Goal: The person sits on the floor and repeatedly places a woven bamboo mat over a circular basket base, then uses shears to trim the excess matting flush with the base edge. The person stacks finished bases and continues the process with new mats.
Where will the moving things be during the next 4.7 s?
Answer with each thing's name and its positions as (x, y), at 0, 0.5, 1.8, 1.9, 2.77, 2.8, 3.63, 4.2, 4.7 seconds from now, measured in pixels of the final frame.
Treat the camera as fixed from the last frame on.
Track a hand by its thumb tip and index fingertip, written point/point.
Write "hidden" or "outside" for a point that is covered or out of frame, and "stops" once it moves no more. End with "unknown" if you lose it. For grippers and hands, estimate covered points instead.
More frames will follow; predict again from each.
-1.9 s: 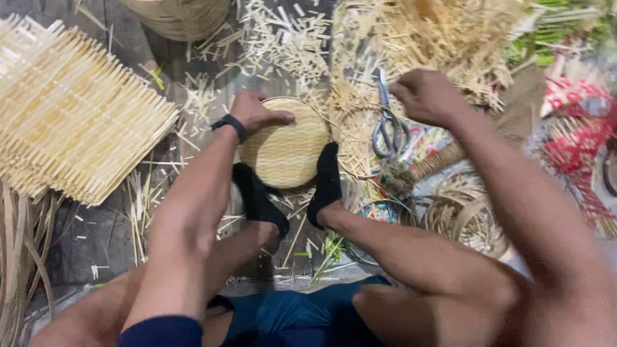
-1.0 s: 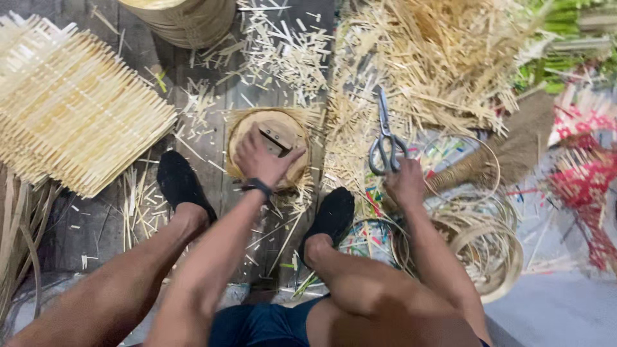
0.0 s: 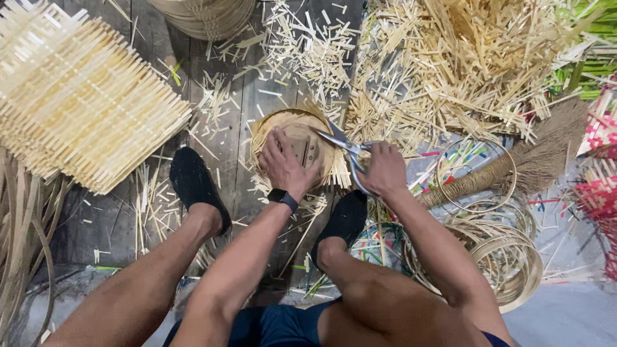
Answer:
metal shears: (351, 150) (352, 142) (352, 138) (358, 140) (353, 145) (349, 142) (359, 145) (355, 146) (357, 151)
round wooden mold with handle: (297, 147) (303, 153) (302, 154) (302, 154) (304, 163) stops
round woven bamboo tray: (297, 148) (302, 154) (301, 155) (300, 155) (302, 163) stops
left hand: (322, 158)/(277, 127) (320, 169)/(291, 125) (313, 178)/(291, 140) (310, 180)/(292, 141) (293, 189)/(305, 147) (291, 189)/(306, 148) (309, 187)/(296, 129) (325, 179)/(294, 131) (315, 187)/(313, 136)
right hand: (355, 165)/(374, 146) (362, 154)/(377, 143) (367, 151)/(378, 139) (368, 157)/(386, 148) (359, 158)/(379, 144) (355, 156)/(375, 142) (366, 156)/(384, 143) (362, 158)/(383, 150) (367, 153)/(383, 141)

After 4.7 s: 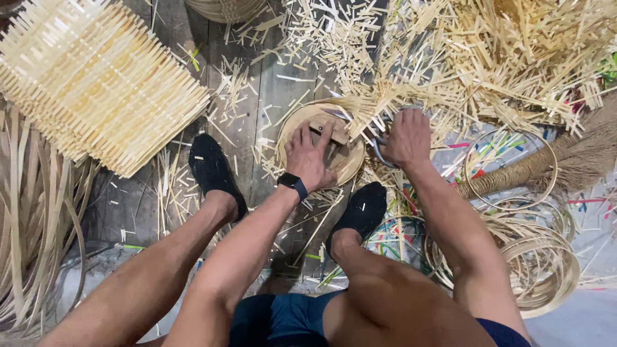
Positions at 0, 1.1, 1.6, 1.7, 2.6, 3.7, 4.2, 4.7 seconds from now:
metal shears: (378, 137) (448, 116) (449, 108) stops
round wooden mold with handle: (322, 145) (322, 150) (325, 160) (325, 160) (326, 149) (358, 142) (407, 141) (422, 145)
round woven bamboo tray: (321, 145) (324, 151) (329, 156) (329, 156) (327, 152) (357, 128) (308, 131) (299, 110)
left hand: (332, 173)/(332, 120) (335, 160)/(312, 122) (330, 116)/(325, 114) (328, 116)/(323, 114) (284, 139)/(289, 141) (334, 144)/(328, 121) (264, 100)/(268, 107) (329, 153)/(329, 137)
right hand: (388, 139)/(406, 127) (425, 138)/(461, 135) (357, 142)/(363, 144) (358, 141)/(363, 144) (370, 163)/(363, 164) (353, 152)/(352, 136) (413, 153)/(423, 136) (406, 158)/(457, 136)

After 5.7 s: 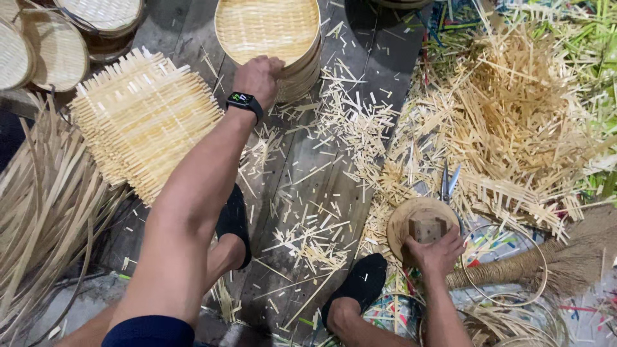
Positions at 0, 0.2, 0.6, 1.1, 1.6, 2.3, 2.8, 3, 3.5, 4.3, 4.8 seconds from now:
round wooden mold with handle: (424, 229) (426, 232) (374, 202) (346, 197) (342, 183) (342, 183) (342, 183) (342, 183) (342, 183) hidden hidden
round woven bamboo tray: (267, 26) (269, 31) (264, 42) (264, 42) (264, 42) (264, 42) (264, 42) (264, 42) (264, 42) hidden hidden
square woven bamboo mat: (164, 135) (164, 135) (164, 135) (164, 135) (182, 131) (192, 127) (202, 140) (203, 139) (203, 140) (342, 190) (343, 189)
left hand: (271, 73)/(281, 69) (273, 81)/(283, 65) (336, 186)/(334, 178) (210, 167)/(200, 142) (197, 169)/(191, 159) (207, 165)/(208, 154) (219, 189)/(201, 156) (215, 191)/(187, 157) (173, 161)/(171, 167) (306, 182)/(300, 178) (305, 185)/(293, 175)
right hand: (409, 240)/(458, 226) (411, 240)/(457, 224) (423, 213)/(401, 199) (376, 222)/(368, 228) (377, 218)/(366, 224) (376, 219)/(367, 222) (374, 221)/(367, 222) (372, 221)/(365, 222) (371, 224)/(366, 224) (374, 204)/(378, 199) (402, 206)/(413, 199)

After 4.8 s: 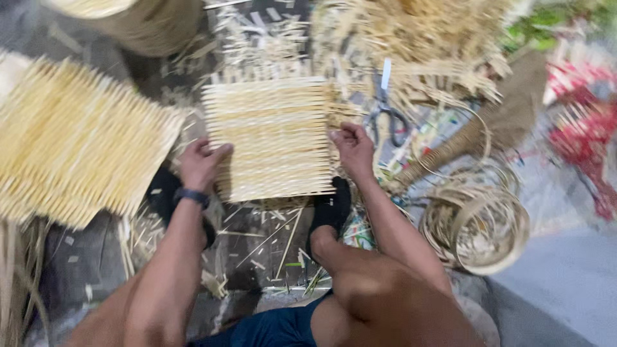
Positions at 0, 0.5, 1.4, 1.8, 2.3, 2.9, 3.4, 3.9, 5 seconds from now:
thin bamboo hoop: (453, 140) (473, 150) (305, 79) (288, 126) (271, 126) (273, 134) stops
left hand: (228, 147)/(212, 140) (209, 141)/(180, 129) (280, 141)/(290, 139) (188, 100)/(215, 113) (192, 112)/(201, 122) (229, 140)/(222, 135) (231, 140)/(224, 136) (231, 142)/(225, 140) (255, 96)/(254, 92)
right hand: (337, 135)/(346, 124) (451, 168)/(453, 166) (343, 114)/(330, 97) (369, 83)/(353, 109) (329, 108)/(326, 112) (316, 125)/(319, 117) (319, 125)/(322, 120) (319, 129)/(322, 124) (254, 189)/(244, 157)

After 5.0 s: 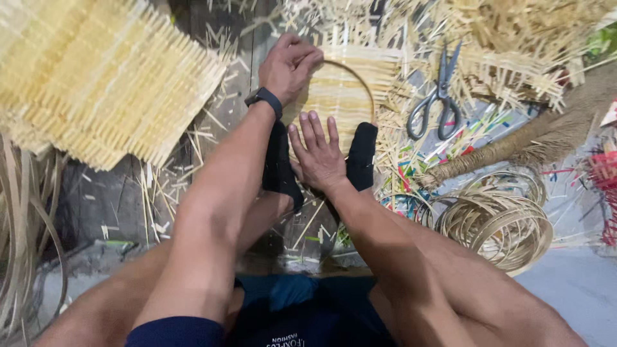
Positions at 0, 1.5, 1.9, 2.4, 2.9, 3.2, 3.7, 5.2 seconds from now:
metal shears: (440, 94) (440, 94) (440, 94) (436, 113) (434, 110) (453, 130) (414, 164) (376, 122)
round wooden mold with handle: hidden hidden (338, 116) (300, 134) (317, 129) (322, 129) (328, 130) (323, 138)
square woven bamboo mat: (333, 104) (328, 110) (333, 121) (299, 135) (314, 131) (320, 131) (327, 132) (321, 140)
thin bamboo hoop: (326, 108) (328, 113) (316, 124) (299, 138) (316, 131) (322, 131) (328, 130) (322, 137)
left hand: (319, 58)/(318, 53) (332, 76)/(317, 57) (305, 136)/(336, 128) (323, 154)/(270, 107) (336, 151)/(309, 96) (340, 151)/(315, 95) (340, 154)/(328, 96) (333, 166)/(338, 110)
right hand: (293, 162)/(292, 127) (412, 60)/(413, 58) (473, 143)/(479, 142) (414, 144)/(445, 135) (419, 145)/(436, 135) (448, 156)/(447, 149) (412, 175)/(415, 169) (393, 137)/(402, 125)

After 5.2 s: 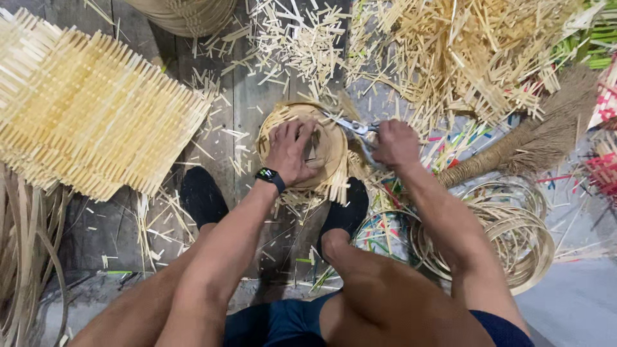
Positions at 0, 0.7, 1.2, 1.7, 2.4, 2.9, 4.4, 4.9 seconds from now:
metal shears: (357, 129) (354, 127) (344, 121) (341, 130) (356, 129) (355, 132) (349, 127) (410, 115)
round wooden mold with handle: (305, 147) (305, 147) (304, 149) (299, 154) (300, 150) (299, 150) (299, 154) (300, 159)
thin bamboo hoop: (304, 146) (304, 147) (303, 148) (298, 153) (299, 149) (299, 150) (299, 153) (300, 158)
left hand: (317, 172)/(314, 120) (309, 158)/(297, 118) (303, 165)/(306, 120) (301, 177)/(319, 133) (306, 176)/(299, 120) (317, 167)/(290, 119) (314, 186)/(325, 150) (317, 159)/(293, 124)
right hand: (374, 141)/(381, 129) (364, 146)/(385, 135) (361, 131)/(376, 119) (360, 129)/(373, 129) (364, 144)/(383, 127) (360, 145)/(382, 131) (373, 144)/(385, 144) (400, 146)/(432, 126)

